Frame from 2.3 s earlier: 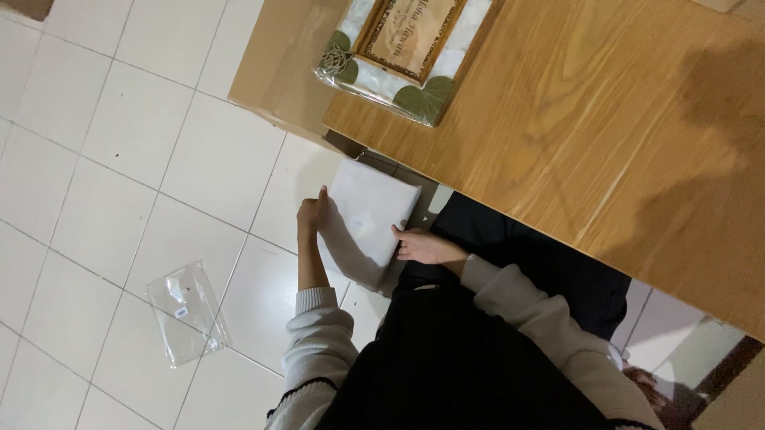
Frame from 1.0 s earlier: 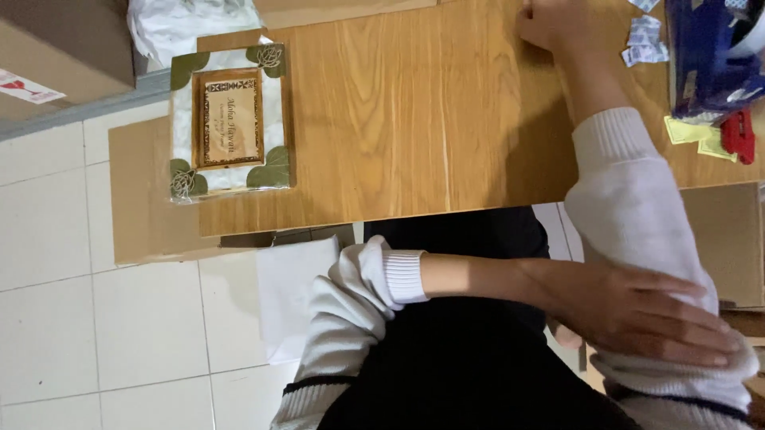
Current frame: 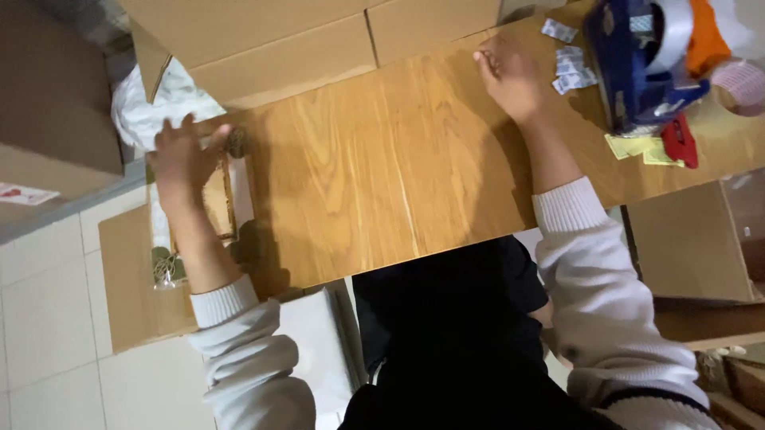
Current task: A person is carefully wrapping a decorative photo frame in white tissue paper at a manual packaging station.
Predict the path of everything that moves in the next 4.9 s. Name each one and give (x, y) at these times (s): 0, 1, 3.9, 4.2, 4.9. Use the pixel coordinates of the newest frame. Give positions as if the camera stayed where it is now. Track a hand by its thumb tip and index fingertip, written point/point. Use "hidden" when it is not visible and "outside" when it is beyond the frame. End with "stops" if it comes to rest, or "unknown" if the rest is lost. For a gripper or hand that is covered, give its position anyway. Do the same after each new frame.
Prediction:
decorative photo frame with green leaf corners: (210, 205) (245, 202) (227, 203) stops
white tissue paper sheet: hidden hidden hidden outside (483, 172)
left hand: (229, 128)/(195, 116) (258, 154)/(228, 129) (352, 201)/(339, 169) (382, 216)/(387, 198) (349, 198)/(346, 179)
right hand: (479, 53)/(486, 58) (460, 74)/(483, 88) unknown

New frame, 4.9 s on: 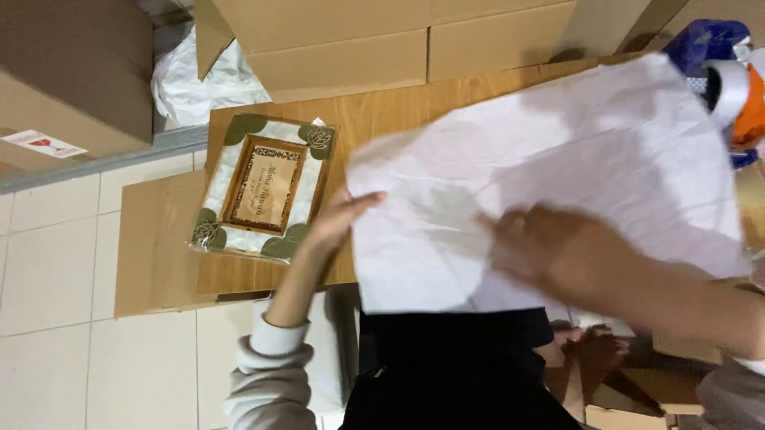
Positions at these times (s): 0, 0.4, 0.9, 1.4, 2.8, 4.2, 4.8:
decorative photo frame with green leaf corners: (264, 186) (264, 186) (264, 186) (264, 186) (264, 186) (264, 186) (234, 274)
white tissue paper sheet: (544, 191) (479, 184) (473, 175) (475, 177) (463, 170) stops
left hand: (384, 198)/(382, 179) (341, 173)/(292, 121) (337, 119)/(312, 94) (307, 112)/(323, 94) (339, 227)/(247, 211) (259, 227)/(172, 257) (211, 331)/(207, 321)
right hand: (497, 263)/(476, 219) (521, 204)/(515, 156) (513, 185)/(506, 147) (514, 187)/(507, 149) (532, 113)/(537, 78) stops

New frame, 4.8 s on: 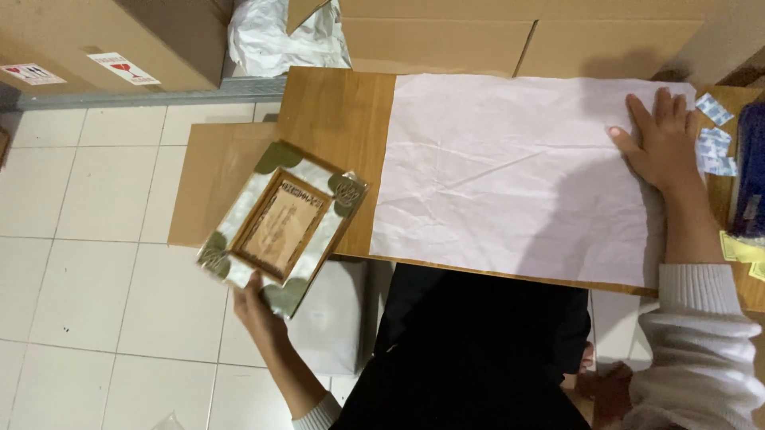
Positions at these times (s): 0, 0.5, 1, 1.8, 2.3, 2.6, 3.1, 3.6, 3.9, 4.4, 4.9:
decorative photo frame with green leaf corners: (281, 227) (308, 218) (462, 220) (478, 186) (478, 184) (463, 191) (484, 293) (490, 193) (480, 173) stops
white tissue paper sheet: (528, 176) (529, 177) (473, 186) (480, 188) stops
left hand: (256, 275)/(252, 265) (274, 285)/(273, 255) (408, 260)/(396, 243) (475, 267)/(483, 258) (443, 284)/(436, 260) (460, 290)/(467, 254) (388, 255)/(374, 232) (412, 223)/(413, 196) (439, 238)/(434, 207) (439, 239)/(436, 208) (404, 210)/(400, 179)
right hand: (615, 133)/(630, 98) (599, 139)/(620, 103) (554, 130)/(573, 91) (516, 224)/(544, 178) (539, 219)/(545, 193) (500, 312)/(507, 251) (553, 316)/(555, 274) (481, 248)/(468, 233) (458, 272)/(459, 225) (533, 227)/(535, 193) (561, 215)/(581, 184)

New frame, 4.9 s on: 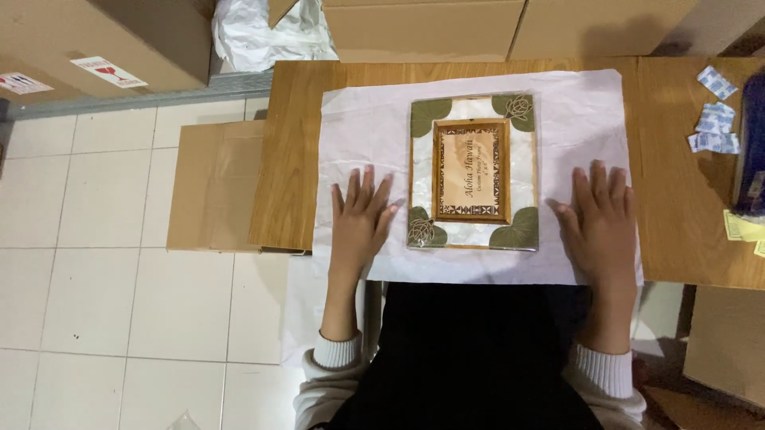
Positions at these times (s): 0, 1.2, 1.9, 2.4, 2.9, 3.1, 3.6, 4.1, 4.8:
white tissue paper sheet: (475, 180) (485, 171) (484, 171) (484, 171) (482, 164) stops
left hand: (394, 208)/(389, 176) (434, 209)/(427, 173) (437, 211)/(430, 173) (437, 283)/(432, 258) (413, 247)/(415, 243) (414, 228)/(411, 224) (405, 216)/(371, 215) (328, 182)/(322, 193) (477, 235)/(472, 193)
right hand: (557, 206)/(578, 172) (530, 224)/(541, 182) (531, 223)/(543, 187) (519, 291)/(535, 250) (554, 255)/(549, 247) (557, 234)/(566, 234) (594, 240)/(602, 238) (609, 245)/(621, 246) (611, 244)/(622, 246)

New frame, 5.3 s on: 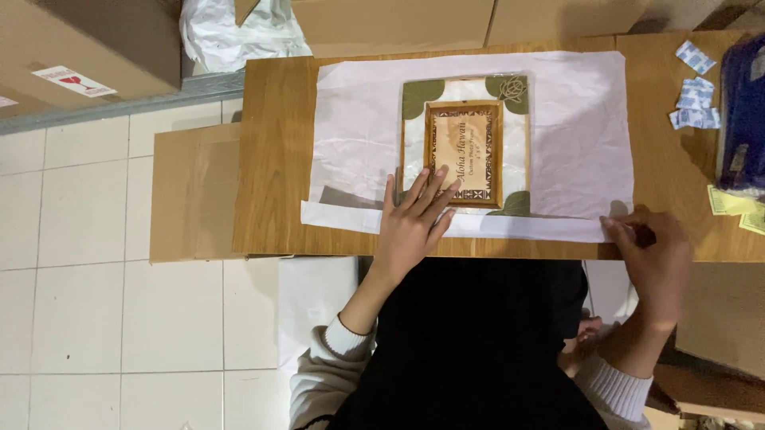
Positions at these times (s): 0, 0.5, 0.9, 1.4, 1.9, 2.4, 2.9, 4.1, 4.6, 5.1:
left hand: (453, 209)/(458, 182) (453, 207)/(458, 181) (454, 206)/(460, 183) (457, 207)/(464, 183) (398, 223)/(381, 206) (388, 223)/(376, 205) (344, 246)/(337, 223) (459, 222)/(465, 201) stops
right hand: (606, 223)/(623, 220) (686, 216)/(690, 222) (528, 245)/(541, 211) (601, 232)/(624, 203) (472, 227)/(474, 196) (469, 227)/(474, 198) (471, 229)/(476, 200) (568, 52)/(549, 31) (558, 64)/(555, 58) (480, 62)/(486, 41)

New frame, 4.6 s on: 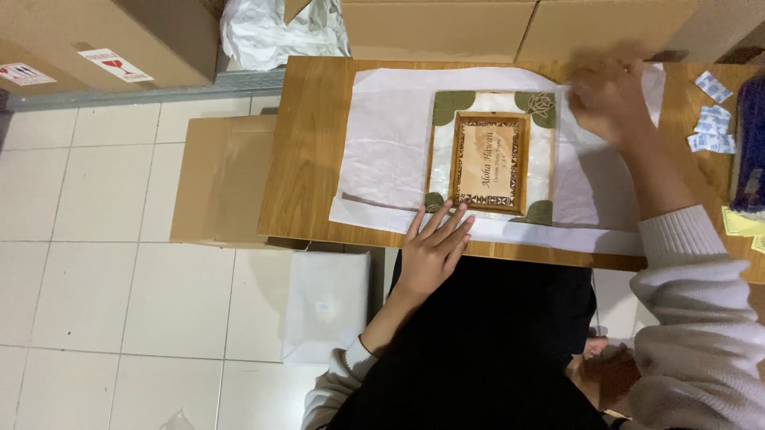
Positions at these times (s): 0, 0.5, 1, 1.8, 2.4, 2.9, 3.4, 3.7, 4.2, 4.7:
left hand: (466, 236)/(475, 217) (464, 233)/(472, 215) (465, 234)/(471, 214) (480, 118)/(485, 103) (473, 118)/(479, 111) (459, 105)/(460, 105) (435, 103)/(447, 96) (408, 98)/(418, 79) (352, 102)/(354, 72) (494, 131)/(495, 101)
right hand: (577, 92)/(575, 86) (500, 82)/(508, 63) (504, 89)/(509, 105) (483, 130)/(494, 105) (561, 91)/(549, 90) (662, 111)/(648, 102) (531, 107)/(530, 78) (508, 119)/(507, 97) (507, 118)/(505, 94) (503, 130)/(510, 98)

